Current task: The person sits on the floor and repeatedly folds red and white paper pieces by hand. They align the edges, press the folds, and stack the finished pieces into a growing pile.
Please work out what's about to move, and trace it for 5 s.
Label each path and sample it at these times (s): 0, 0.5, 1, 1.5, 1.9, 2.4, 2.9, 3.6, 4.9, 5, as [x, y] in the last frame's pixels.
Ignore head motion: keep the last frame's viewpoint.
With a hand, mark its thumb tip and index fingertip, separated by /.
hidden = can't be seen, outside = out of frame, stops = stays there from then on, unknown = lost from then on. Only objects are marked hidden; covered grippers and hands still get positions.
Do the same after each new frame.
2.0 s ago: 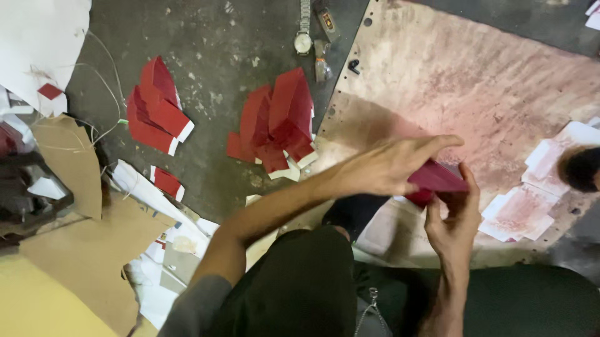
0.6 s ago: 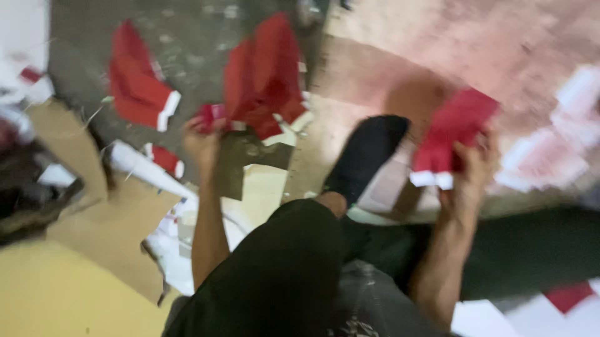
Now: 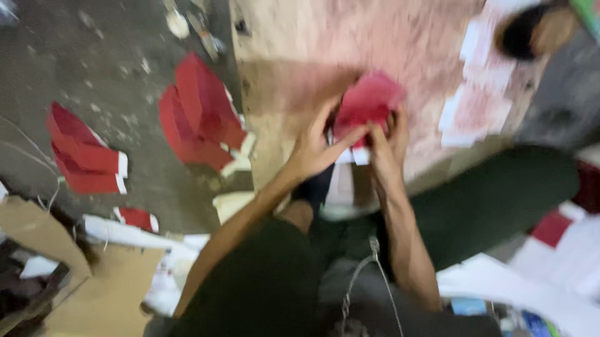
stack of folded red paper pieces: [366, 112] [354, 104] [352, 113] [358, 140] [333, 103] [343, 111] [339, 122] [349, 135] [351, 107] [335, 118]
left hand: [348, 119]/[344, 100] [341, 119]/[348, 85] [343, 120]/[338, 84] [360, 152]/[359, 126] [326, 113]/[324, 92] [335, 129]/[336, 100] [339, 125]/[346, 111] [342, 139]/[347, 131] [349, 139]/[334, 93] [351, 140]/[329, 94]
right hand: [371, 120]/[389, 93] [345, 140]/[359, 102] [357, 122]/[386, 70] [420, 118]/[376, 126] [335, 183]/[344, 136] [341, 128]/[373, 87] [353, 127]/[371, 100] [377, 122]/[378, 97] [360, 138]/[383, 87] [376, 139]/[386, 92]

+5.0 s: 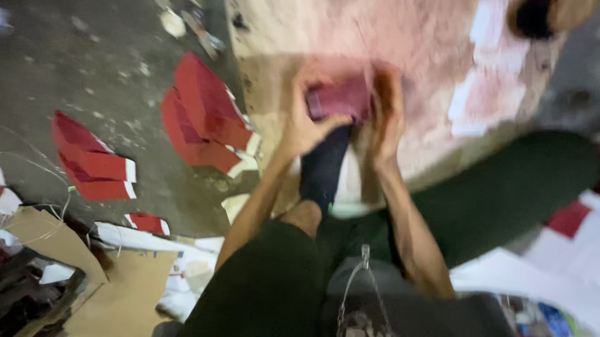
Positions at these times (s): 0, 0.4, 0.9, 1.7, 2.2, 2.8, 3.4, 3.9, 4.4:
stack of folded red paper pieces: [338, 99] [334, 105] [347, 96] [353, 98] [356, 77] [362, 106] [357, 92] [352, 94] [428, 168]
left hand: [356, 122]/[330, 73] [334, 98]/[336, 83] [339, 96]/[335, 78] [347, 103]/[341, 82] [344, 87]/[335, 70] [358, 106]/[348, 94] [353, 96]/[339, 93] [350, 97]/[338, 95] [390, 175]/[399, 126]
right hand: [382, 118]/[392, 68] [343, 132]/[356, 91] [348, 123]/[382, 72] [358, 101]/[414, 64] [334, 145]/[338, 104] [373, 116]/[429, 80] [376, 112]/[387, 93] [361, 132]/[381, 106] [427, 185]/[449, 167]

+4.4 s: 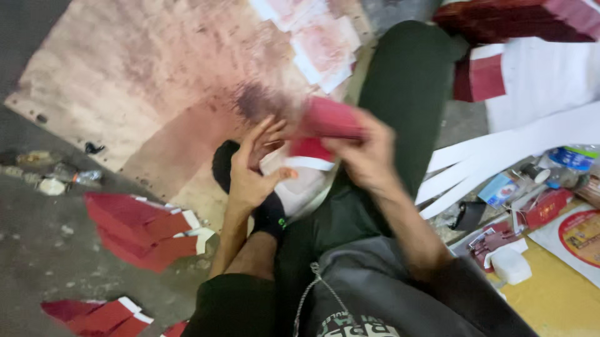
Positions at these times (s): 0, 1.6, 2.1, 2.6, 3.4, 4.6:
stack of red and white paper pieces: hidden hidden hidden outside [171, 98] [223, 127]
left hand: [287, 165]/[263, 121] outside unknown
right hand: [333, 146]/[339, 118] [133, 141]/[103, 99] [154, 138]/[144, 105] [155, 144]/[155, 115] [196, 120]/[191, 72] [229, 129]/[227, 123]

